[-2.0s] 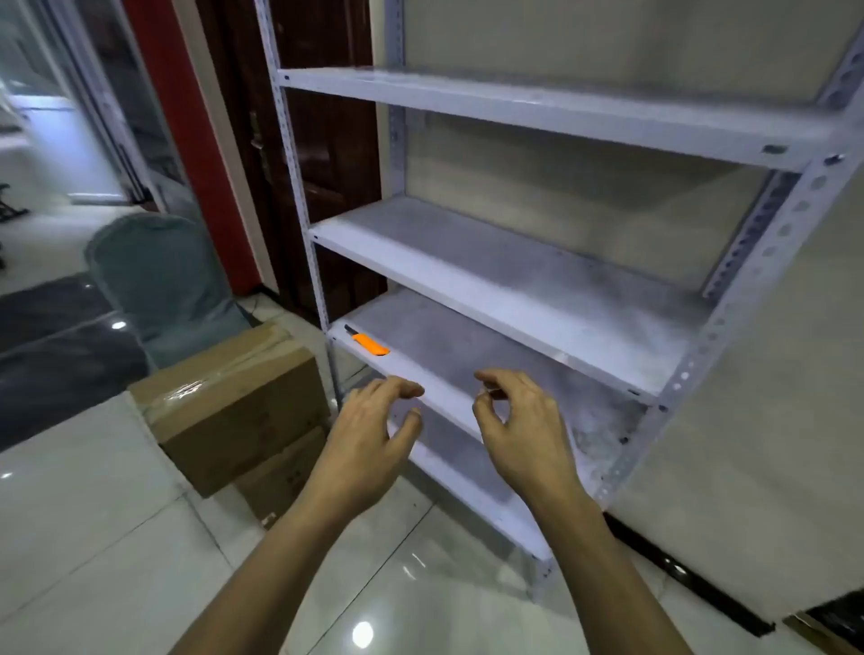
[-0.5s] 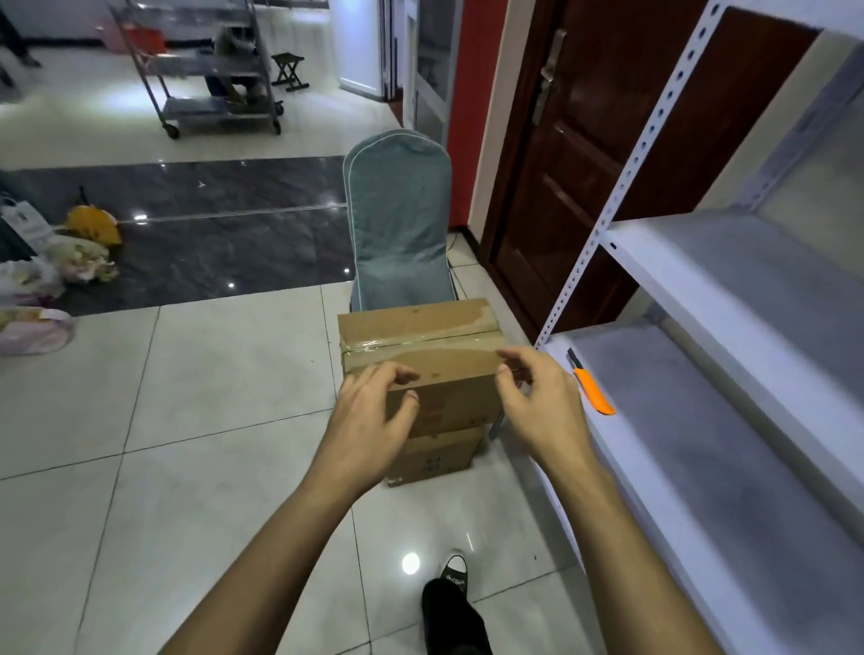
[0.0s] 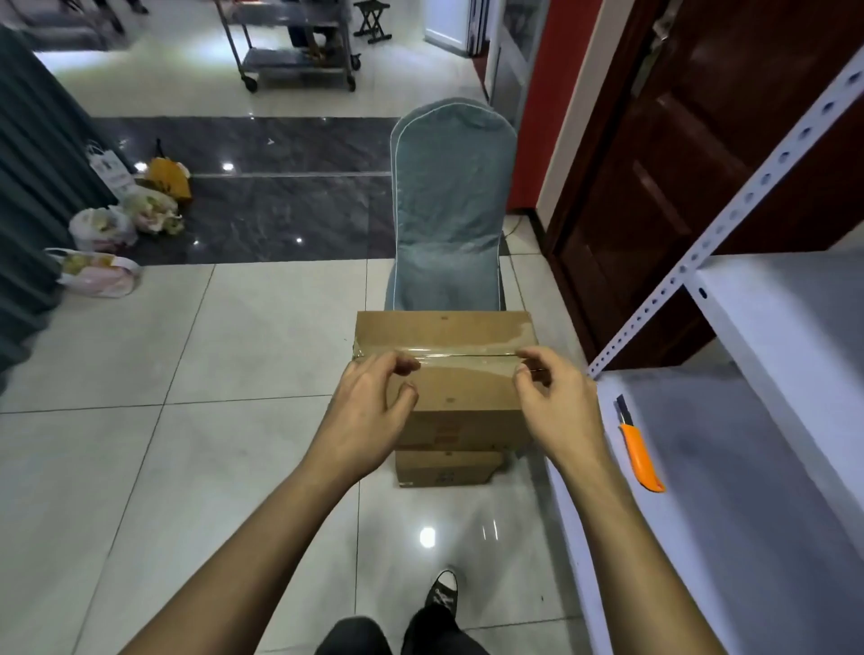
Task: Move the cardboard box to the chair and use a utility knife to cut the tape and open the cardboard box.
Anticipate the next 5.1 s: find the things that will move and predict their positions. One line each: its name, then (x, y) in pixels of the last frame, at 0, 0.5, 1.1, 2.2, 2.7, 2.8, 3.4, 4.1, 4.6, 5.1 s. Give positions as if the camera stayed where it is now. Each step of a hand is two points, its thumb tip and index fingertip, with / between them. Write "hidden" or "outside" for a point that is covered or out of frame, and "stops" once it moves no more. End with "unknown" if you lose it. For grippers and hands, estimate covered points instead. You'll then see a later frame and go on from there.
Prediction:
large brown cardboard box: (448, 375) (448, 375) (448, 375) (448, 381) (447, 380) (447, 380) (451, 368) (465, 294) (460, 270) (453, 264)
left hand: (407, 380)/(418, 360) (413, 343)/(419, 332) (411, 314)/(406, 309) (405, 363)/(384, 335) (408, 361)/(379, 329) (409, 360)/(379, 328) (411, 347)/(381, 319) (427, 265)/(395, 239) (422, 241)/(392, 219) (415, 231)/(392, 213)
right hand: (523, 366)/(517, 346) (510, 342)/(506, 329) (497, 336)/(497, 328) (484, 359)/(516, 330) (485, 359)/(517, 328) (485, 358)/(518, 328) (494, 339)/(531, 310) (516, 264)/(556, 236) (504, 239)/(542, 216) (493, 234)/(527, 214)

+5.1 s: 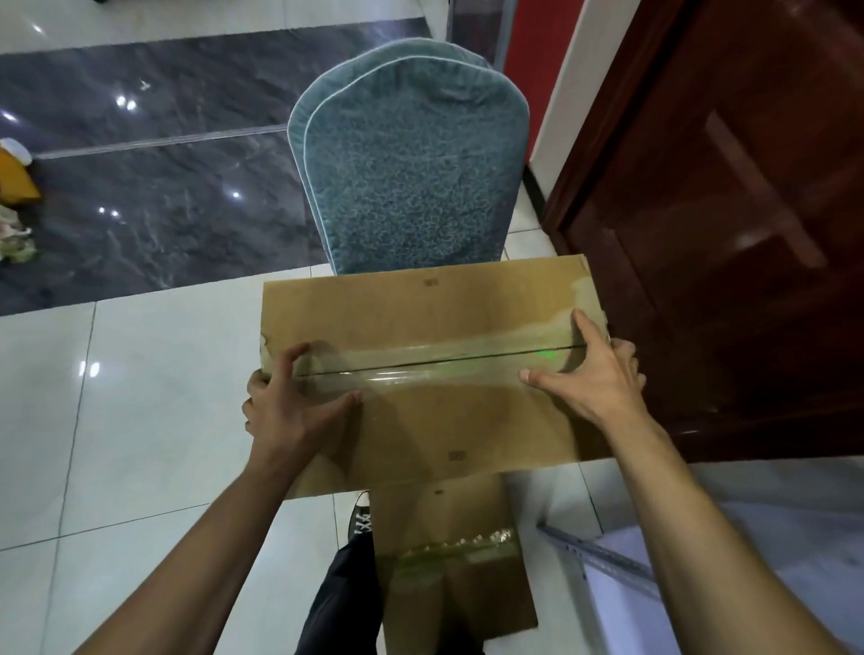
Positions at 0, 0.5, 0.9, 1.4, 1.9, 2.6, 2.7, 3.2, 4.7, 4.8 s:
orange utility knife: outside outside outside outside outside outside outside outside outside (662, 639)
left hand: (359, 391)/(308, 347) (357, 388)/(320, 342) (352, 379)/(341, 344) (420, 376)/(430, 344) (495, 418)/(513, 406) (610, 632)/(631, 624) outside/(651, 652) outside outside/(599, 654) (575, 649)/(581, 639)
right hand: (519, 373)/(578, 309) (506, 365)/(558, 308) (511, 360)/(547, 321) (531, 375)/(548, 349) (584, 441)/(587, 415) outside/(712, 640) outside outside outside outside/(687, 648)

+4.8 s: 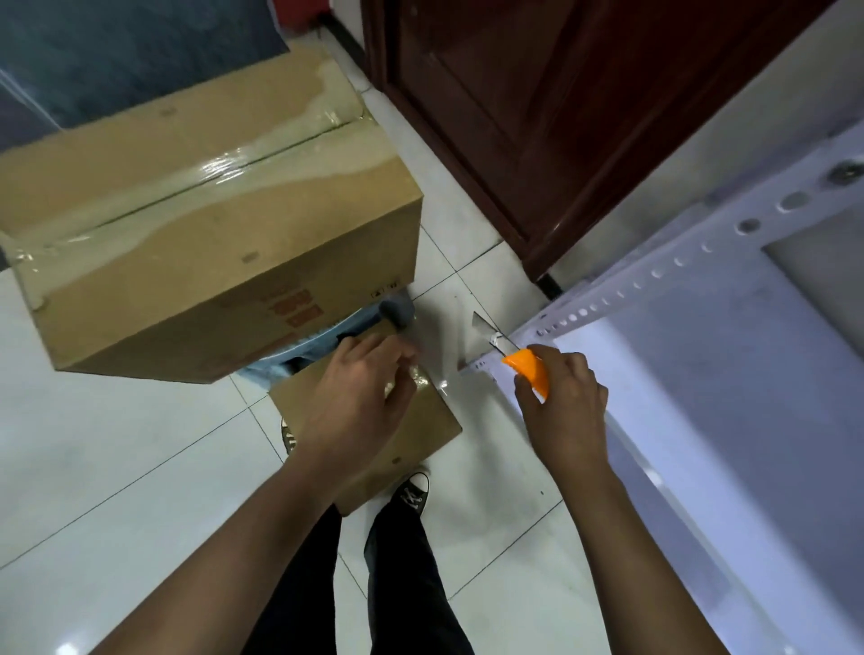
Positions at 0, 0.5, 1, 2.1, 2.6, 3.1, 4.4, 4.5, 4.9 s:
orange utility knife: (521, 365) (416, 294) (290, 243) (81, 218) (93, 222) (147, 209) (344, 128) (356, 118) (376, 110)
left hand: (402, 371)/(411, 365) (287, 343)/(297, 326) (175, 307)/(181, 291) (119, 294)/(108, 258) (122, 289)/(108, 260) (124, 291)/(111, 260) (245, 238)/(222, 189) (248, 238)/(226, 192) (318, 195)/(299, 155)
right hand: (516, 377)/(524, 348) (398, 306)/(401, 273) (247, 243)/(250, 210) outside/(13, 203) (1, 202)/(25, 212) (78, 191)/(90, 196) (312, 104)/(310, 98) (322, 96)/(322, 92) (346, 85)/(344, 82)

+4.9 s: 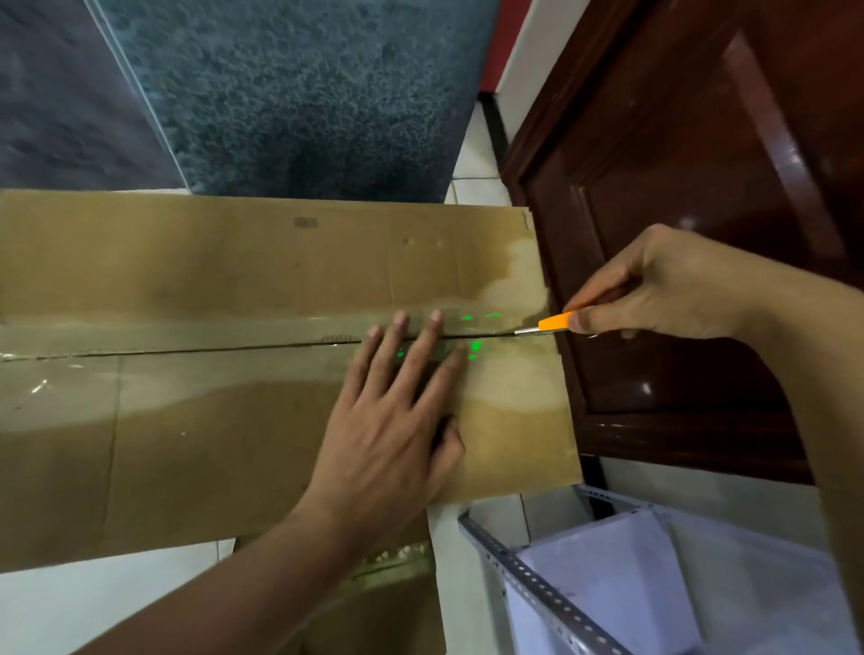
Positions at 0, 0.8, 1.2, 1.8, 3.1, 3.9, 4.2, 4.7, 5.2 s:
orange utility knife: (559, 321) (653, 344) (630, 365) (608, 363) (637, 433) (608, 545) (616, 638) outside outside
left hand: (445, 422)/(442, 349) (456, 423)/(457, 348) (457, 423)/(460, 348) (456, 420)/(458, 347) (456, 420)/(456, 349) (506, 555)/(523, 490) outside/(532, 608) outside outside
right hand: (565, 326)/(561, 317) (671, 344)/(664, 346) (653, 364)/(632, 378) (635, 362)/(606, 373) (648, 445)/(624, 444) (606, 567)/(632, 546) outside/(641, 641) outside outside

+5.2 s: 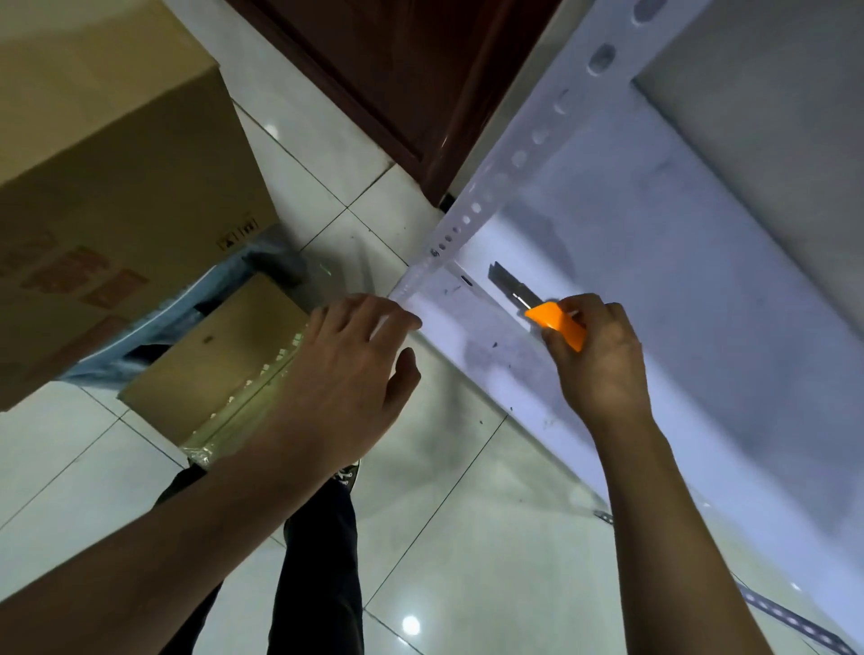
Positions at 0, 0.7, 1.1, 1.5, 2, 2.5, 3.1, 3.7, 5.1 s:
large brown cardboard box: (108, 176) (108, 176) (108, 176) (108, 176) (108, 176) (108, 176) (108, 176) (136, 173) (130, 133)
orange utility knife: (548, 316) (557, 301) (573, 314) (573, 314) (573, 314) hidden hidden hidden hidden
left hand: (399, 353)/(408, 328) (397, 348)/(400, 322) (367, 338)/(373, 313) (273, 309)/(279, 286) outside/(10, 194) outside outside outside outside
right hand: (547, 329)/(560, 309) (558, 317)/(572, 290) (501, 315)/(508, 285) (358, 270)/(364, 234) (103, 195)/(100, 151) outside outside outside outside

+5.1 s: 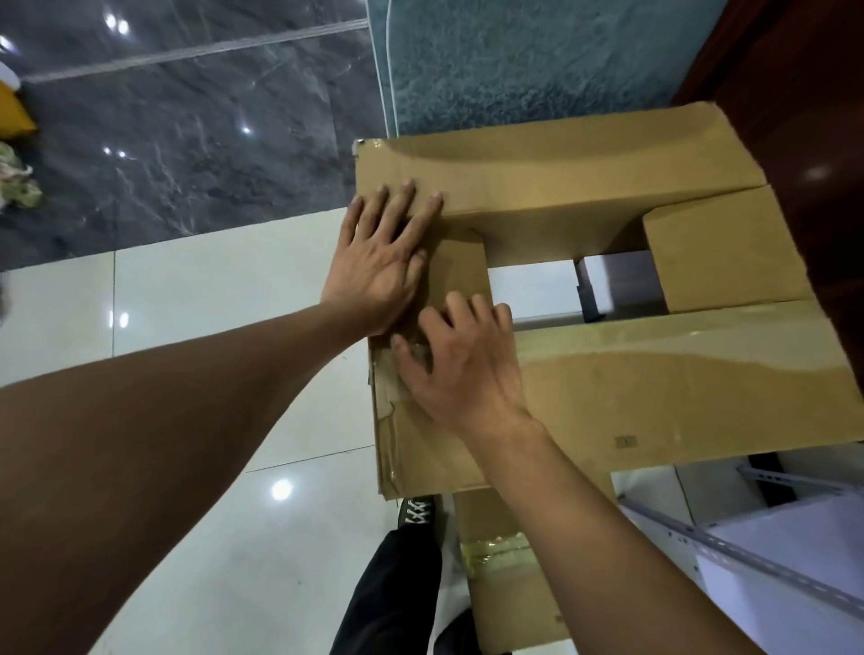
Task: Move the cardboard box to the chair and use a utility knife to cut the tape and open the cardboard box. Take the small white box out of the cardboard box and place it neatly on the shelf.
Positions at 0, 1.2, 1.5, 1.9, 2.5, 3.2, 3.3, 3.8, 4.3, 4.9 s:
large brown cardboard box: (594, 311) (586, 339) (590, 386) (568, 369) (570, 368) (603, 376) (608, 376) (611, 386) (597, 383) (584, 383)
left hand: (418, 250)/(431, 195) (431, 263)/(427, 207) (507, 329)/(506, 270) (571, 391)/(571, 340) (535, 375)/(508, 347) (542, 370)/(520, 314) (535, 378)/(516, 296) (406, 376)/(370, 292) (428, 394)/(357, 330) (475, 408)/(449, 345)
right hand: (404, 329)/(432, 339) (482, 522)/(495, 560) (576, 563)/(580, 548) (626, 413)/(639, 356) (610, 351)/(668, 288) (762, 323)/(853, 236) (776, 323)/outside (784, 339)/(861, 275) (762, 345)/(841, 277) (721, 327)/(764, 265)

